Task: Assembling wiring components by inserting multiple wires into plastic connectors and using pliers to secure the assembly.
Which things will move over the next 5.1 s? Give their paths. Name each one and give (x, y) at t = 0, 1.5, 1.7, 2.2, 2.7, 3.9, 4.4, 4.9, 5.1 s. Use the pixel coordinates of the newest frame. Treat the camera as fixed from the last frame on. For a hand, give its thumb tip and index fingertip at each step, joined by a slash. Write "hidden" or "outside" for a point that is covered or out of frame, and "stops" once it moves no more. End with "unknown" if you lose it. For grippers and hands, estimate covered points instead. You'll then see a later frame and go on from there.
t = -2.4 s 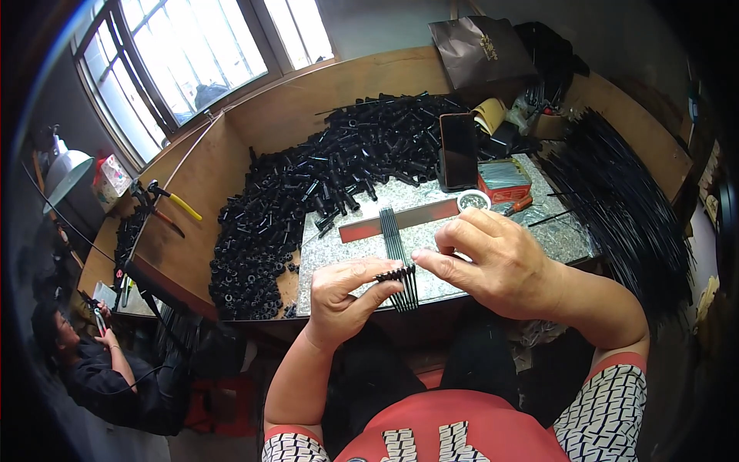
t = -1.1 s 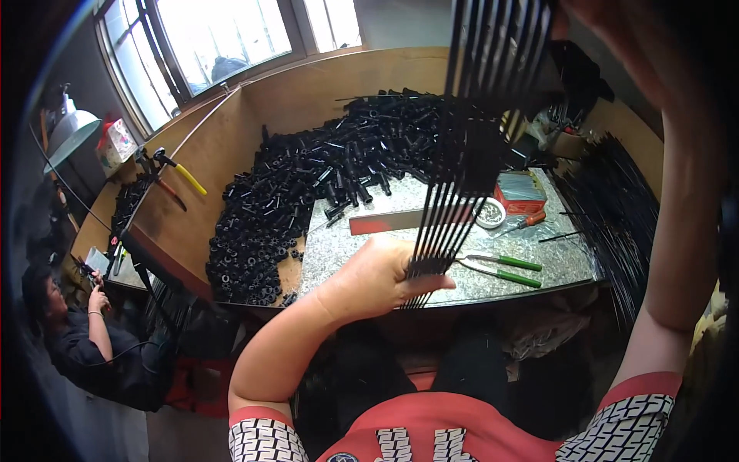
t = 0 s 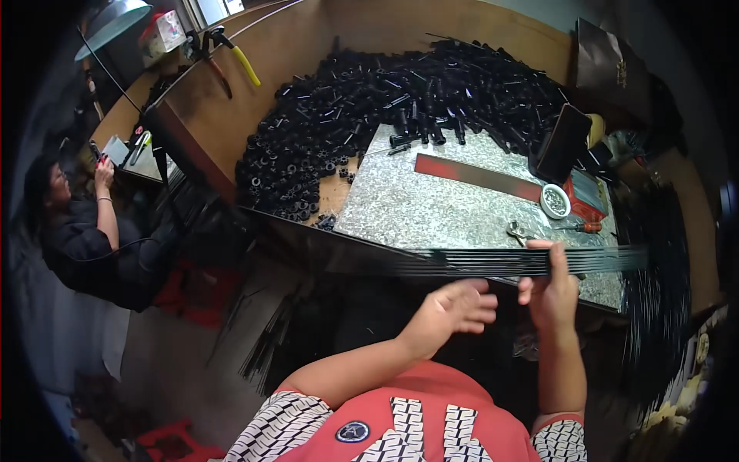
bundle of black umbrella ribs: (497, 262) hidden (488, 278) (471, 316) (457, 320) stops
small black notched cap: hidden hidden hidden hidden hidden (449, 208) (447, 225) (451, 229) (452, 230)
left hand: (468, 291)/(482, 289) (533, 284)/(554, 252) (545, 319)/(572, 270) (375, 155)/(375, 152) (354, 166)/(357, 156) (453, 204)/(455, 187) (442, 221)/(449, 205) (446, 225)/(451, 209) (447, 225)/(453, 210)
right hand: (559, 244)/(527, 246) (461, 325)/(449, 305) (460, 306)/(453, 291) (459, 284)/(456, 290) (457, 282)/(454, 292) (456, 273)/(454, 283) (459, 270)/(452, 280) stops

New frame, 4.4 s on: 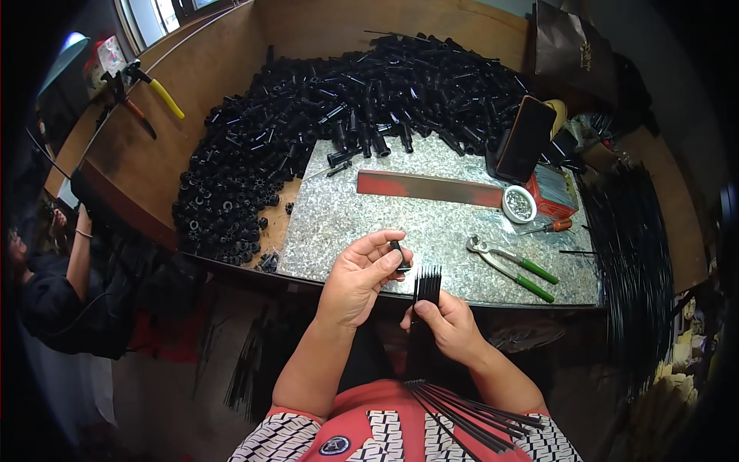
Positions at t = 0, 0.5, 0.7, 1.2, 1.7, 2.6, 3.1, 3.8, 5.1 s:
bundle of black umbrella ribs: (419, 352) (419, 353) (419, 353) (418, 353) (418, 349) (421, 348) (424, 348) (423, 346) (431, 341)
small black notched cap: (400, 256) (405, 260) (406, 261) (408, 265) (408, 267) (411, 274) (412, 273) (410, 266) (437, 264)
left hand: (394, 253)/(400, 232) (398, 258)/(403, 236) (400, 257)/(406, 237) (402, 263)/(411, 243) (402, 290)/(408, 263) (406, 295)/(414, 269) (408, 293)/(414, 266) (395, 271)/(418, 267) (423, 269)/(449, 272)
right hand: (419, 303)/(412, 312) (416, 304)/(409, 312) (415, 304)/(408, 312) (413, 306)/(406, 311) (410, 305)/(405, 312) (410, 318)/(404, 310) (408, 314)/(413, 321) (410, 312)/(418, 322) (435, 303)/(439, 312)

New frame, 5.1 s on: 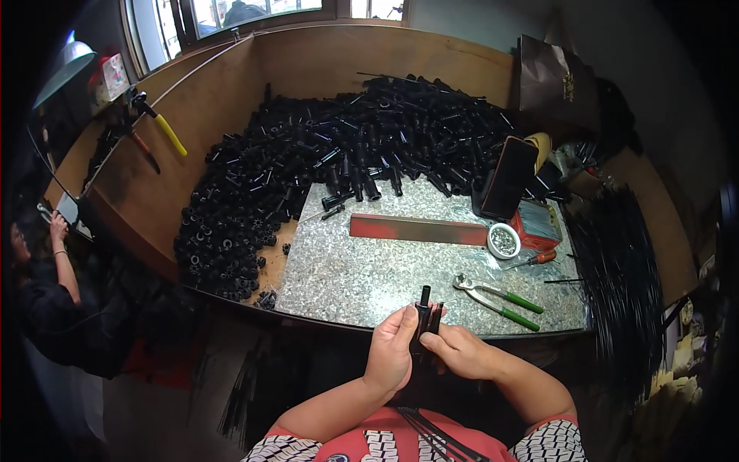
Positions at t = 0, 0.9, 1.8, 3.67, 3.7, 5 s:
bundle of black umbrella ribs: (420, 372) (411, 370) (411, 374) (408, 373) (408, 372) (389, 365)
black plastic runner tube: (440, 185) (443, 188) (431, 256) (413, 276) (413, 277) (379, 273)
left hand: (411, 307)/(435, 308) (404, 303)/(432, 296) (411, 302)/(436, 297) (399, 299)/(423, 299) (400, 299)/(423, 299) (369, 297)/(392, 289)
right hand: (423, 337)/(427, 345) (459, 195)/(444, 186) (438, 244)/(421, 232) (414, 314)/(422, 293) (414, 312)/(423, 294) (392, 317)/(392, 327)

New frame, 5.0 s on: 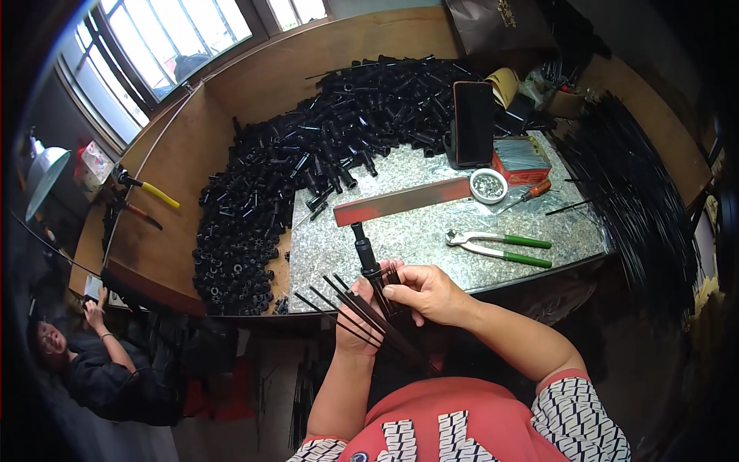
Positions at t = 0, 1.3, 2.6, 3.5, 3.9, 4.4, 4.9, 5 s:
bundle of black umbrella ribs: (398, 337) (385, 339) (380, 344) (380, 339) (353, 334) (300, 340) (293, 342) (292, 342)
black plastic runner tube: (366, 253) (347, 275) (339, 283) (337, 287) (320, 273) (289, 302) (291, 313) (291, 317)
left hand: (362, 277)/(384, 264) (356, 302)/(387, 270) (343, 315)/(367, 280) (348, 314)/(374, 272) (306, 319)/(321, 288) (316, 318)/(297, 308) (310, 337)/(300, 315) (309, 342)/(303, 316)
right hand: (388, 290)/(392, 300) (375, 312)/(389, 323) (368, 315)/(381, 323) (368, 319)/(380, 324) (344, 316)/(359, 313) (323, 334)/(340, 322) (326, 343)/(346, 333) (325, 347)/(347, 337)

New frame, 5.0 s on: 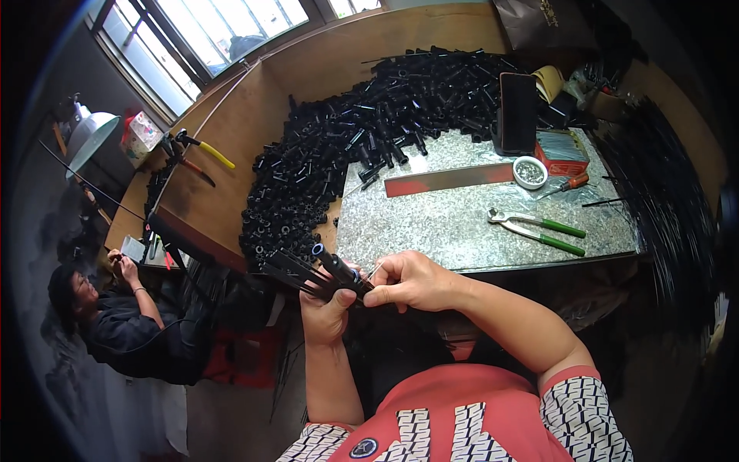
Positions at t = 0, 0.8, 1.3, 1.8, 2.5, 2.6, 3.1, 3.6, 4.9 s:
bundle of black umbrella ribs: (333, 291) (334, 271) (334, 273) (334, 283) (346, 288) (344, 293) (350, 285) (354, 283) (378, 291)
black plastic runner tube: (336, 267) (332, 260) (334, 262) (333, 276) (346, 280) (348, 285) (361, 283) (367, 284) (390, 291)
green-handled pliers: (536, 229) (536, 229) (536, 229) (536, 229) (536, 229) (536, 229) (536, 229) (523, 228) (467, 295)
left hand: (350, 290)/(347, 268) (361, 268)/(342, 252) (366, 271)/(353, 262) (366, 279)/(353, 274) (382, 285)/(367, 275) (386, 287)/(371, 277) (397, 284)/(386, 278) (399, 277)/(391, 282) (424, 323)/(415, 274)
right hand: (365, 299)/(386, 295) (364, 281)/(378, 281) (368, 284)/(382, 284) (368, 295)/(383, 289) (385, 297)/(393, 291) (396, 299)/(401, 290) (511, 244)/(516, 235) (541, 246)/(552, 237) (497, 302)/(500, 290)

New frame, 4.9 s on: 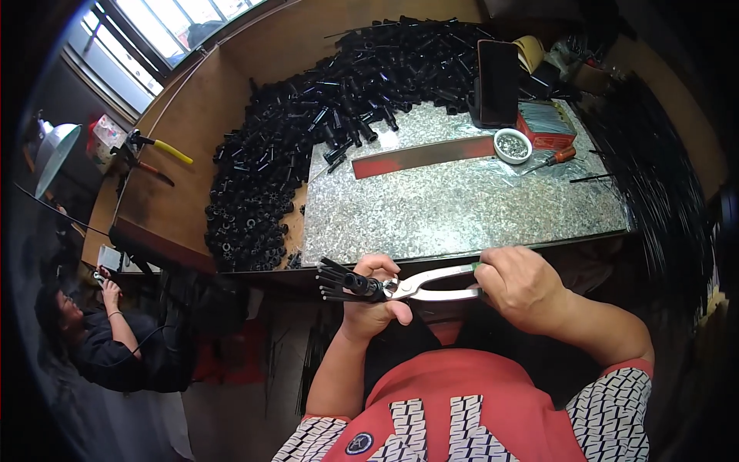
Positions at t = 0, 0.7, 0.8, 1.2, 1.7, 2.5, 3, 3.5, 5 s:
bundle of black umbrella ribs: (352, 288) (361, 285) (365, 282) (360, 281) (361, 277) (348, 287) (372, 296) (352, 291) (337, 282)
black plastic runner tube: (365, 286) (375, 285) (378, 282) (373, 281) (373, 276) (365, 288) (387, 297) (366, 291) (353, 285)
green-handled pliers: (450, 284) (452, 319) (452, 322) (453, 302) (448, 292) (450, 296) (465, 301) (450, 304) (446, 275)
left hand: (405, 321)/(391, 265) (402, 318)/(403, 279) (405, 327)/(405, 282) (395, 323)/(405, 276) (404, 317)/(404, 264) (404, 322)/(386, 266) (422, 334)/(397, 284) (363, 316)/(381, 280) (389, 307)/(374, 266)
right hand: (484, 290)/(488, 278) (474, 328)/(473, 341) (468, 345)/(474, 348) (478, 315)/(476, 306) (479, 314)/(468, 284) (467, 314)/(480, 301) (496, 296)/(511, 283) (470, 320)/(486, 299) (494, 268)/(496, 269)

